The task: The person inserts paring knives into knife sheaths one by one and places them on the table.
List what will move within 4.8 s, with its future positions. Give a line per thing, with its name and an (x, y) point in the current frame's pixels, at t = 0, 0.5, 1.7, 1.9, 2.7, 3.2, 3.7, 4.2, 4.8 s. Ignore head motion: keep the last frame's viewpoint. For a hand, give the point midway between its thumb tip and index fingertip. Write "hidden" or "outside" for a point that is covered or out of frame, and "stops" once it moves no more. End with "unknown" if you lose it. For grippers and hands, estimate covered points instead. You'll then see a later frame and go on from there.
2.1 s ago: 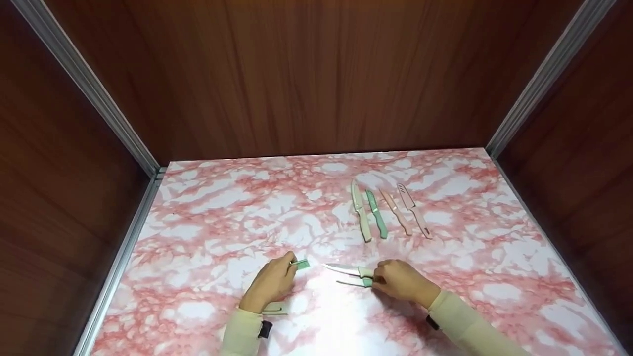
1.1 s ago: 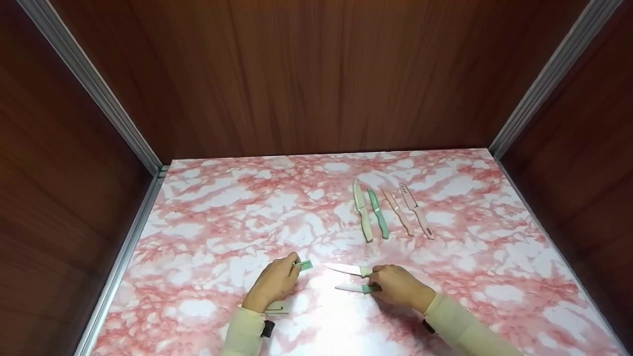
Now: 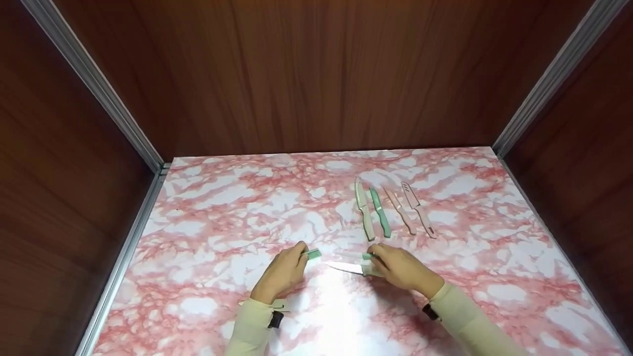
green-handled paring knife: (367, 256) (365, 252) (361, 257) (360, 257) (357, 258) (356, 259) stops
green knife sheath: (310, 255) (318, 256) (323, 260) (324, 260) (327, 261) (329, 260) stops
left hand: (314, 253) (322, 255) (329, 259) (328, 259) (330, 259) (331, 259) stops
right hand: (374, 255) (370, 250) (365, 255) (365, 256) (362, 256) stops

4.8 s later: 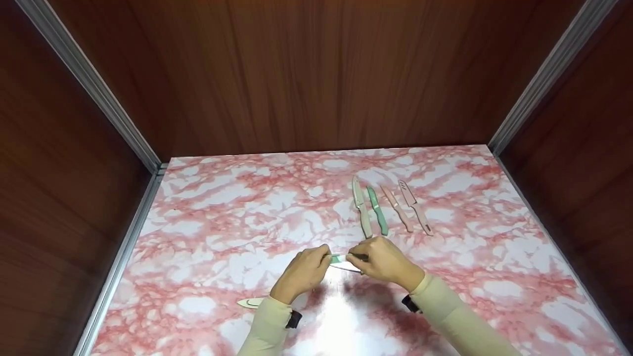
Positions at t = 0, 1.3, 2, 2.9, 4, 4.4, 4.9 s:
green-handled paring knife: (349, 257) (347, 256) (378, 232) (421, 208) (433, 207) stops
green knife sheath: (331, 259) (334, 258) (356, 229) (406, 195) (424, 194) stops
cream knife sheath: (254, 303) (254, 303) (254, 303) (269, 301) (267, 300) (269, 293) (281, 275)
left hand: (334, 257) (336, 257) (297, 261) (276, 296) (272, 303) (274, 298) (288, 279)
right hand: (358, 257) (351, 257) (383, 232) (430, 210) (439, 208) (441, 208) (424, 208)

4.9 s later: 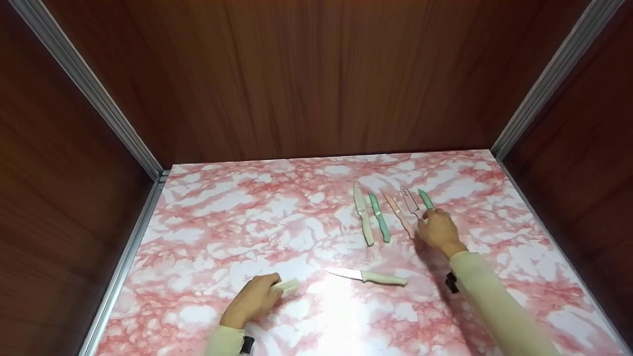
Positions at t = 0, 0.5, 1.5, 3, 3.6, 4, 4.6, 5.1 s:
cream-handled paring knife: (367, 277) (367, 277) (367, 276) (367, 265) stops
cream knife sheath: (280, 288) (287, 277) (293, 282) (305, 272) stops
left hand: (288, 288) (294, 278) (298, 283) (310, 273) stops
right hand: (427, 215) (401, 235) (379, 277) (378, 266) stops

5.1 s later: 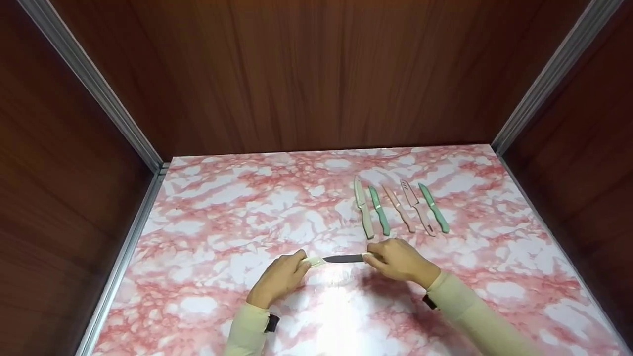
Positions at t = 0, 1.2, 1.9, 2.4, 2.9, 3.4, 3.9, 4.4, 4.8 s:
cream knife sheath: (309, 262) (317, 268) (319, 268) (320, 269) (322, 268) (323, 267) stops
left hand: (312, 263) (321, 266) (324, 266) (325, 267) (326, 266) stops

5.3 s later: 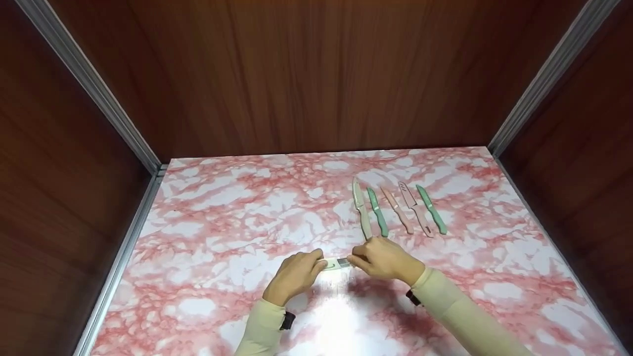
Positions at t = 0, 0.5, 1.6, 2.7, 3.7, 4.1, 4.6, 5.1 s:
cream-handled paring knife: (351, 260) (349, 260) (346, 257) (346, 256) (352, 256) (376, 248) (417, 224) (450, 210)
cream knife sheath: (325, 265) (326, 264) (328, 260) (330, 259) (330, 259) (351, 246) (394, 211) (433, 190)
left hand: (328, 262) (327, 262) (328, 259) (331, 258) (331, 258) (307, 258) (289, 263) (281, 258)
right hand: (361, 258) (358, 258) (355, 255) (354, 254) (360, 254) (380, 245) (420, 222) (454, 211)

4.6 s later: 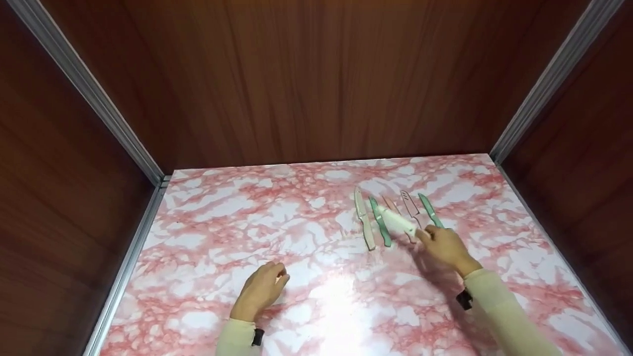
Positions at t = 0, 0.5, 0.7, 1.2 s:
cream-handled paring knife: (419, 233) (453, 219) stops
cream knife sheath: (397, 221) (435, 199) (442, 197) (444, 202)
left hand: (292, 275) (284, 270) stops
right hand: (423, 232) (456, 220) (464, 216) (462, 219)

